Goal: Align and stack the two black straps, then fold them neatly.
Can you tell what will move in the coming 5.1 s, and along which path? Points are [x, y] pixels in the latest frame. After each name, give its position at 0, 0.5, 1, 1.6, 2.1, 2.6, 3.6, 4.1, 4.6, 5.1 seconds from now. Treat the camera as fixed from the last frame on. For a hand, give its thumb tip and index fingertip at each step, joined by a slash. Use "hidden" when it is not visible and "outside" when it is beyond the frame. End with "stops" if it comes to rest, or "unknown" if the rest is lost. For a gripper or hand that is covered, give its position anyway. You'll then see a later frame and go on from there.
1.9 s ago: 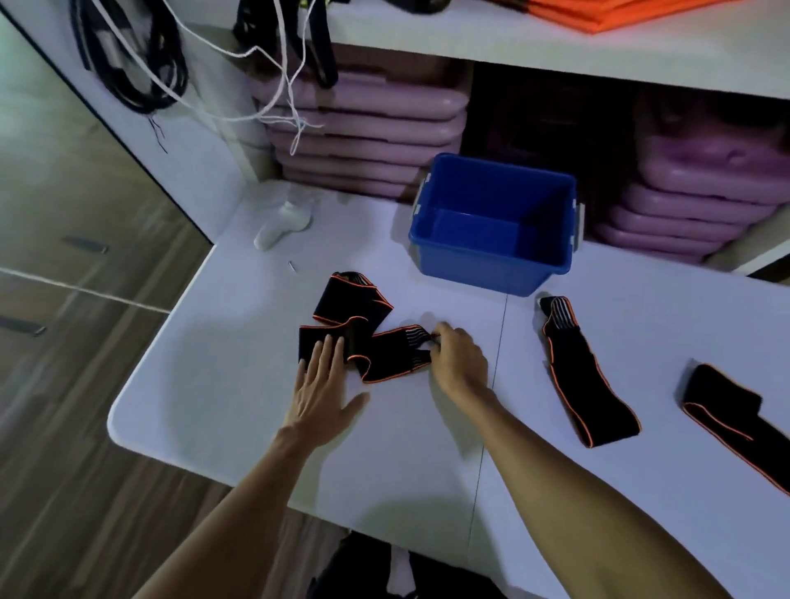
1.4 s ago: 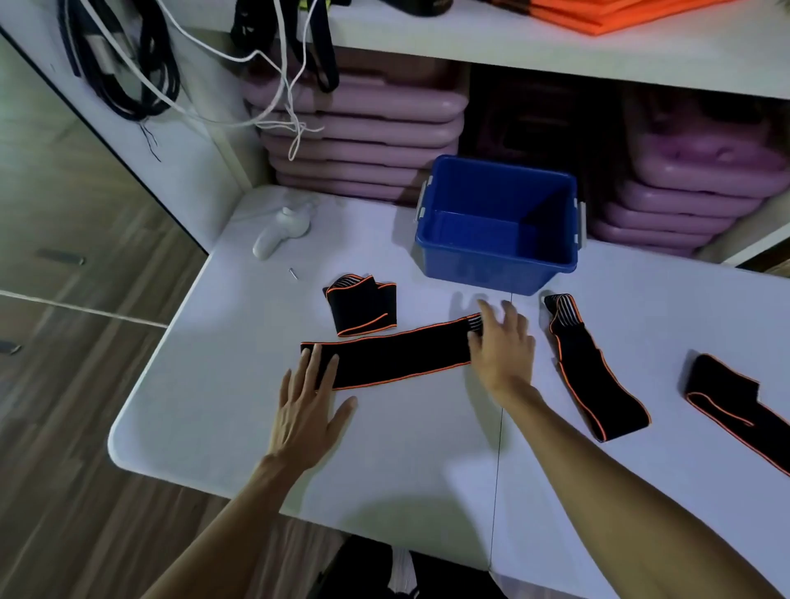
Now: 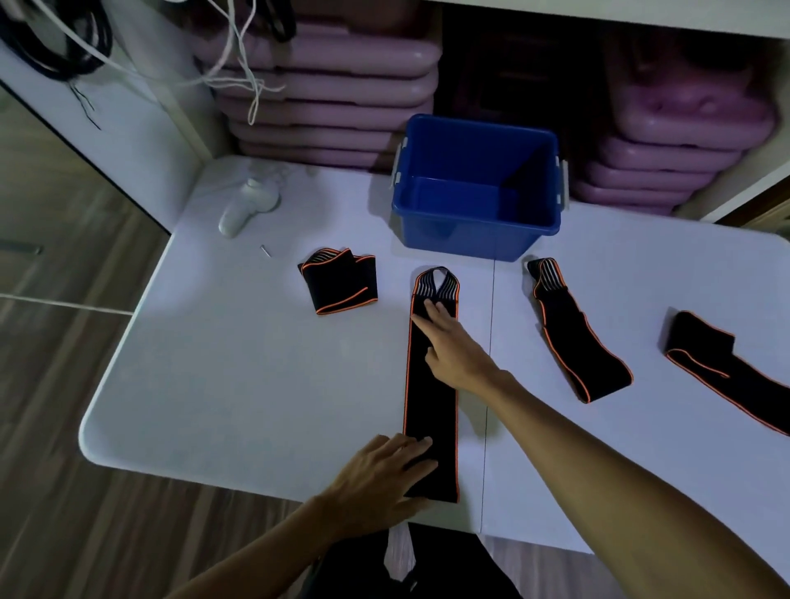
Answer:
black strap with orange trim: [432, 389] [407, 375] [391, 345] stops
black strap with orange trim: [339, 280] [339, 280] [351, 279] [336, 288] [303, 354] [330, 337] [339, 352] [338, 347] [336, 341] [359, 339]
left hand: [428, 502]/[433, 464] [446, 480]/[448, 439] [334, 298]/[334, 247] [337, 315]/[326, 315] [266, 326]/[269, 333] [263, 244]/[247, 241] [288, 273]/[271, 259] [289, 280]/[274, 260] [284, 274]/[262, 261] [320, 226]/[308, 209]
right hand: [434, 346]/[418, 307] [417, 332]/[385, 291] [415, 314]/[398, 287] [359, 322]/[352, 272] [372, 393]/[350, 378] [395, 387]/[368, 389] [382, 457]/[366, 392] [381, 444]/[369, 399] [371, 446]/[372, 403] [404, 369]/[395, 355]

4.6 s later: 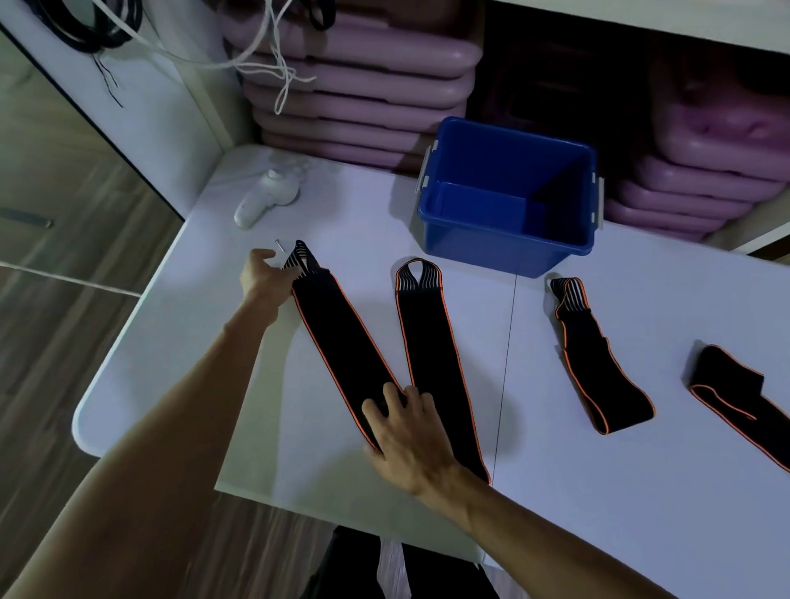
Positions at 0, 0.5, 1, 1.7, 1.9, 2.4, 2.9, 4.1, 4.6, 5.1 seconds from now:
black strap with orange trim: [346, 346] [371, 347] [377, 341] [407, 351] [430, 376] [441, 373] [437, 367] [416, 365] [411, 360] [418, 359]
left hand: [297, 272]/[276, 257] [340, 225]/[329, 207] [338, 254]/[328, 242] [334, 229]/[333, 229] [383, 244]/[381, 248] [401, 251]/[397, 243] [414, 271]/[393, 261] [373, 251]/[379, 245] [376, 258]/[382, 241] [375, 298]/[360, 281]
right hand: [374, 461]/[378, 415] [416, 384]/[407, 367] [387, 468]/[401, 392] [451, 421]/[431, 391] [487, 455]/[465, 426] [489, 444]/[473, 414] [455, 450]/[457, 409] [470, 477]/[444, 446] [467, 469]/[442, 442] [440, 480]/[428, 439]

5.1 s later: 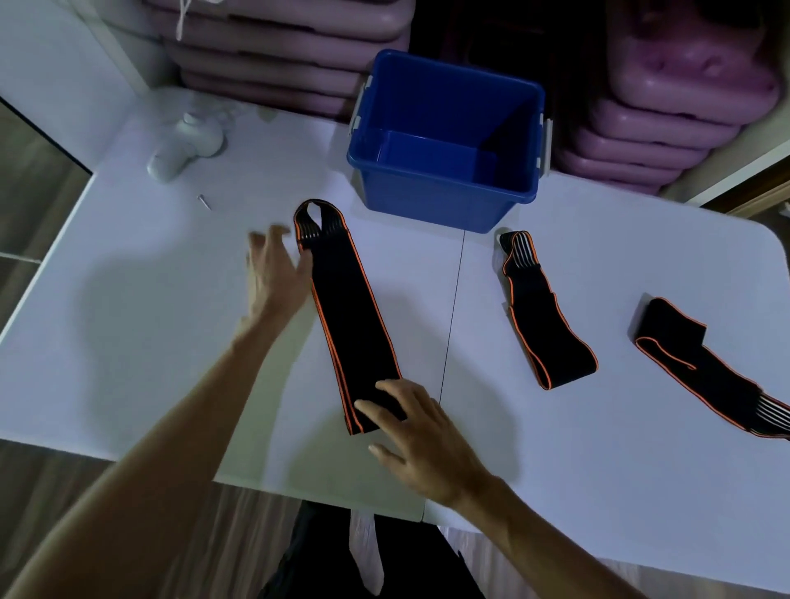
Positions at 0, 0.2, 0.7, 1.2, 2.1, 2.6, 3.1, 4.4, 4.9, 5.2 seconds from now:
black strap with orange trim: [352, 321] [352, 321] [352, 321] [345, 339] [336, 339] [336, 336] [332, 340] [327, 373] [316, 378] [314, 378]
black strap with orange trim: [353, 319] [353, 319] [351, 319] [345, 322] [347, 325] [346, 323] [344, 324] [338, 335] stops
left hand: [307, 255]/[292, 238] [328, 360]/[318, 366] [352, 402]/[347, 408] [341, 371]/[340, 396] [345, 404]/[346, 402] [352, 395]/[345, 406] [351, 400]/[338, 404] [366, 445]/[354, 398] [356, 432]/[344, 406] [354, 430]/[342, 415]
right hand: [376, 442]/[363, 401] [394, 428]/[384, 394] [384, 427]/[373, 394] [346, 351]/[341, 314] [318, 287]/[312, 248] [314, 304]/[312, 264] [324, 329]/[316, 286] [388, 435]/[366, 412] [374, 426]/[366, 403] [364, 438]/[362, 397]

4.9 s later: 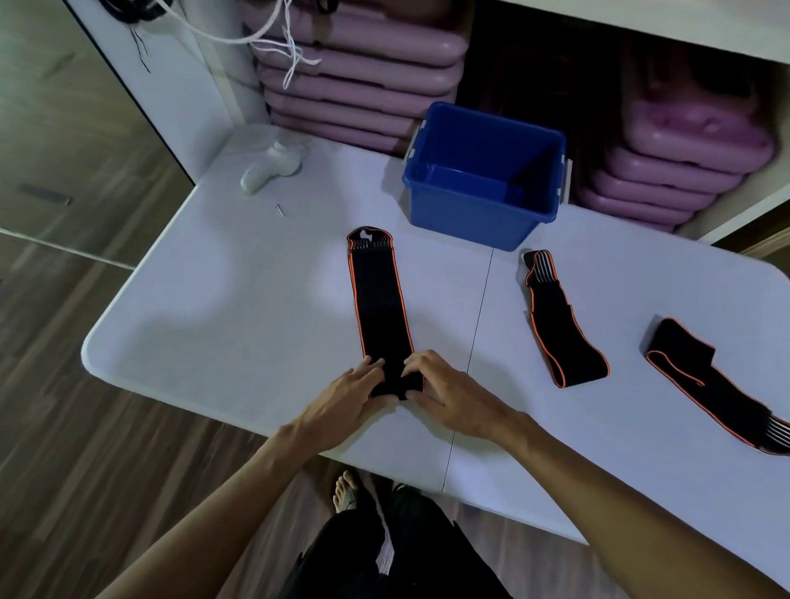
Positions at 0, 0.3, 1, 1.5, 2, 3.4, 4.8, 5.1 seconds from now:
black strap with orange trim: [381, 317] [383, 317] [386, 316] [384, 302] [385, 296] [383, 284] [384, 303] [384, 300]
black strap with orange trim: [381, 316] [383, 316] [386, 315] [384, 300] [385, 295] [383, 282] [384, 301] [384, 299]
left hand: [393, 396]/[381, 381] [393, 390]/[379, 389] [393, 383]/[378, 383] [377, 325]/[366, 322] [385, 313]/[369, 309] [371, 324]/[372, 303] [368, 374]/[373, 324] [372, 359]/[375, 325]
right hand: [408, 394]/[402, 375] [399, 402]/[399, 372] [399, 387]/[400, 374] [392, 320]/[394, 319] [398, 328]/[397, 302] [419, 333]/[394, 305] [405, 359]/[397, 321] [405, 358]/[401, 324]

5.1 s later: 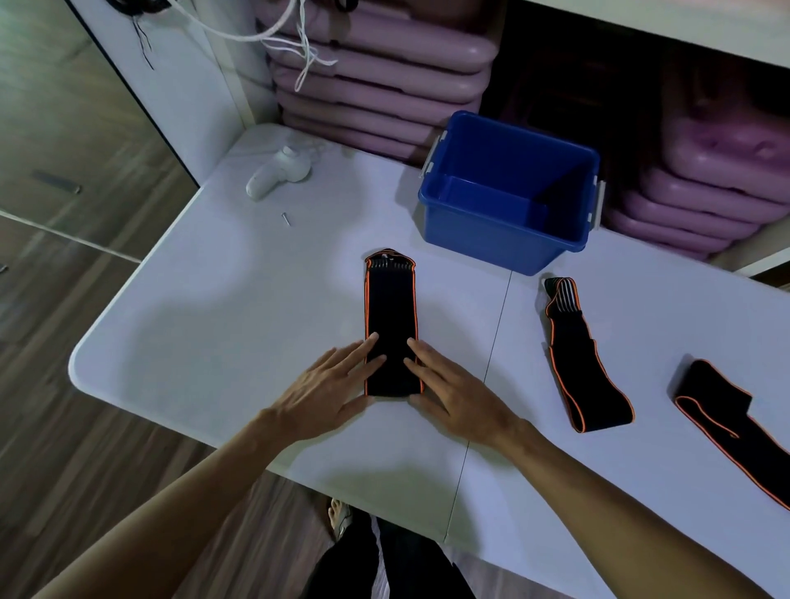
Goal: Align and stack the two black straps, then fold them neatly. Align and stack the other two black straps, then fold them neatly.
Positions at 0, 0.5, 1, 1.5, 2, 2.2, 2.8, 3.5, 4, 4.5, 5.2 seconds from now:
black strap with orange trim: [391, 326] [392, 313] [395, 318] [395, 316] [399, 301] [398, 302] [412, 302] [401, 320] [417, 297] [438, 264] [434, 262]
black strap with orange trim: [391, 325] [392, 310] [395, 315] [395, 315] [399, 300] [398, 302] [412, 300] [401, 319] [417, 296] [439, 263] [435, 261]
left hand: [375, 393]/[380, 353] [381, 345]/[371, 328] [381, 316]/[367, 330] [378, 324]/[384, 308] [389, 315]/[379, 312] [389, 306]/[382, 313] [383, 316]/[399, 284] [404, 339]/[391, 288] [399, 312]/[418, 284] [418, 281]/[433, 236] [560, 383]/[565, 352]
right hand: [411, 391]/[409, 353] [418, 330]/[415, 331] [412, 324]/[421, 334] [406, 374]/[406, 318] [419, 311]/[417, 304] [420, 295]/[419, 294] [430, 320]/[420, 282] [445, 323]/[430, 299] [431, 331]/[434, 286] [448, 290]/[458, 249] [617, 395]/[631, 366]

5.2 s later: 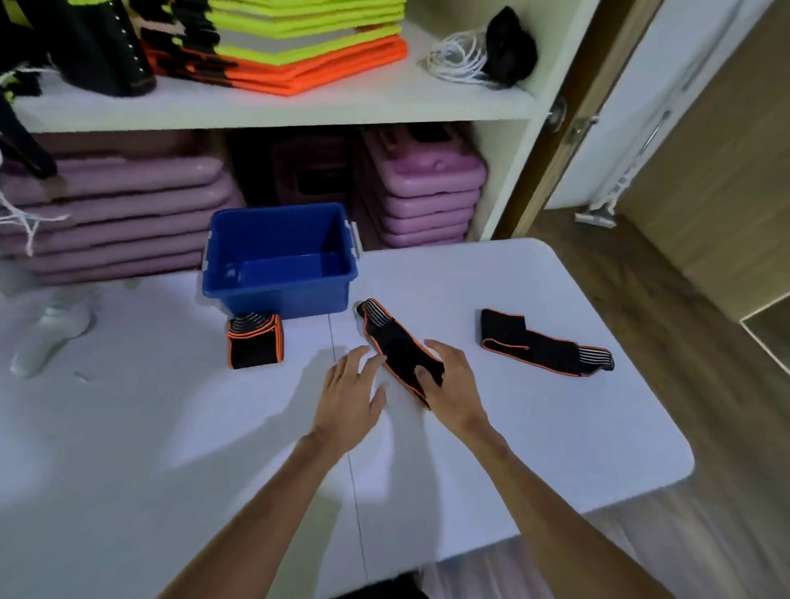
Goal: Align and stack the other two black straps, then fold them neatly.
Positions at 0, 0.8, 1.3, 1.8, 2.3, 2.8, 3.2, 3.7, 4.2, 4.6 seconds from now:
black strap with orange trim: [402, 352] [422, 350] [455, 382] [447, 375] [480, 369] [480, 369] [480, 369] [480, 369] [480, 369] hidden
black strap with orange trim: [543, 347] [543, 347] [543, 347] [543, 347] [536, 351] [511, 346] [516, 354] [498, 368] [437, 400] [426, 395]
left hand: [383, 383]/[380, 357] [416, 371]/[416, 380] [428, 441]/[461, 433] [429, 396]/[415, 361] [495, 356]/[518, 347] [470, 332]/[457, 331] [463, 321]/[472, 303] [470, 401]/[464, 396] [459, 461]/[454, 464] [469, 439]/[458, 447]
right hand: [423, 368]/[424, 342] [452, 388]/[441, 372] [494, 348]/[477, 351] [458, 452]/[450, 417] [564, 378]/[568, 357] [579, 373]/[575, 371] [603, 382]/[596, 371] [573, 306]/[567, 297] [428, 305]/[398, 291] [391, 306]/[373, 301]

